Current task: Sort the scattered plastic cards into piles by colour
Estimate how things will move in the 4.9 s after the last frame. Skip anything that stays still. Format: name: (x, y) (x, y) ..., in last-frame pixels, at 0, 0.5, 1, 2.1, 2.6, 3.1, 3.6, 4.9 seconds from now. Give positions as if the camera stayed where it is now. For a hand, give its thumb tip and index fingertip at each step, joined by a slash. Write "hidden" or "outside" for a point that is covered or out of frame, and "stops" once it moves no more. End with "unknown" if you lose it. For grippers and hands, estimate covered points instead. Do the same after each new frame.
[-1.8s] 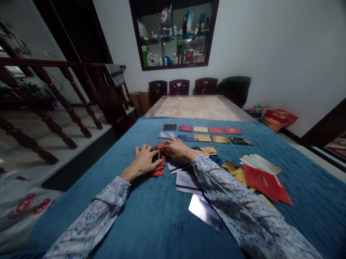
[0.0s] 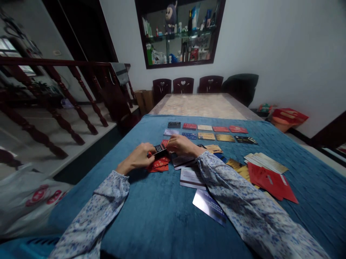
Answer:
black plastic card with white text: (160, 150) (160, 150) (160, 149) (161, 147) (162, 148) (163, 147) (164, 143) (171, 124)
left hand: (153, 156)/(155, 159) (151, 152)/(158, 148) (151, 153)/(156, 147) (153, 155)/(156, 145) (154, 154)/(157, 145) (154, 153)/(158, 147) (156, 147)/(160, 142) (164, 130)/(167, 125)
right hand: (168, 148)/(167, 153) (168, 145)/(163, 145) (171, 150)/(163, 143) (170, 151)/(167, 145) (170, 152)/(168, 145) (170, 152)/(170, 147) (171, 148)/(173, 144) (178, 130)/(178, 127)

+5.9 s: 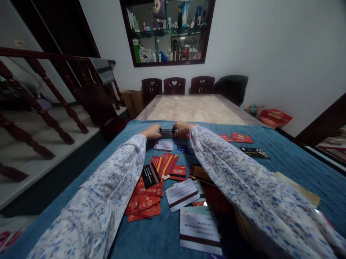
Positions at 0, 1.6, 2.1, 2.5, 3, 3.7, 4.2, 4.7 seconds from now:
red plastic card: (170, 165) (170, 165) (170, 165) (170, 165) (170, 165) (177, 165) stops
right hand: (173, 137)/(173, 133) (174, 137)/(172, 132) (173, 134)/(170, 130) (176, 140)/(172, 140) (175, 157)/(170, 157) (183, 165)/(173, 161) (184, 169)/(179, 167) (184, 171)/(177, 168)

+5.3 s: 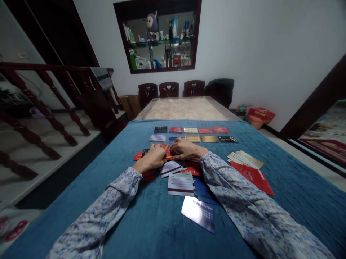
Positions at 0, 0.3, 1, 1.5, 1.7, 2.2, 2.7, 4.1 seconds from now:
left hand: (163, 159)/(163, 162) (165, 158)/(164, 161) (163, 152)/(164, 158) (161, 153)/(167, 152) (160, 152)/(168, 150) (159, 148)/(163, 147) (159, 150)/(162, 146) (158, 152)/(161, 148)
right hand: (172, 160)/(171, 156) (174, 157)/(173, 156) (175, 149)/(174, 152) (175, 147)/(169, 147) (175, 147)/(169, 145) (177, 146)/(170, 144) (176, 149)/(170, 143) (174, 150)/(169, 143)

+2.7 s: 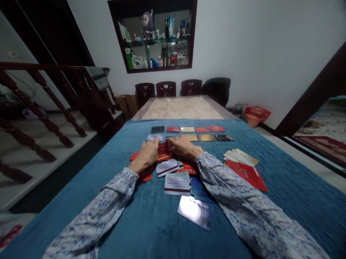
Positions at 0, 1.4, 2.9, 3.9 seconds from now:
red plastic card: (163, 148) (162, 147) (162, 143) (172, 127)
left hand: (156, 150)/(159, 146) (155, 152)/(158, 148) (154, 149)/(157, 145) (166, 130)/(167, 128)
right hand: (173, 149)/(166, 143) (171, 150)/(166, 143) (170, 148)/(168, 142) (177, 129)/(178, 126)

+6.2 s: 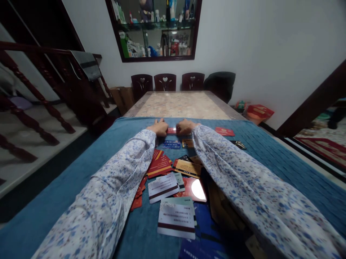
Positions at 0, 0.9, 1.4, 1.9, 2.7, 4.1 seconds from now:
gold plastic card: (188, 168) (188, 168) (188, 168) (188, 168) (187, 165) (190, 153)
right hand: (178, 135)/(178, 132) (185, 131)/(184, 133) (190, 142)/(189, 145) (192, 163)/(190, 158) (193, 170)/(193, 168) (198, 155)/(199, 159)

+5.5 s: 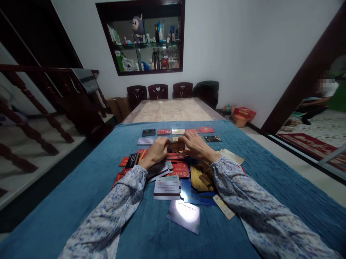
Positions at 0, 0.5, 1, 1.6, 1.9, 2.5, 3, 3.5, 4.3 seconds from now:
gold plastic card: (177, 146) (177, 146) (178, 145) (180, 142) stops
left hand: (166, 145)/(171, 145) (167, 147)/(171, 144) (169, 152)/(173, 143) (171, 147)/(173, 140) (173, 143)/(174, 139) (174, 145)/(175, 141) stops
right hand: (184, 149)/(178, 139) (184, 146)/(179, 141) (185, 148)/(181, 141) (187, 144)/(184, 140) (188, 140)/(186, 138) (188, 141)/(186, 140) stops

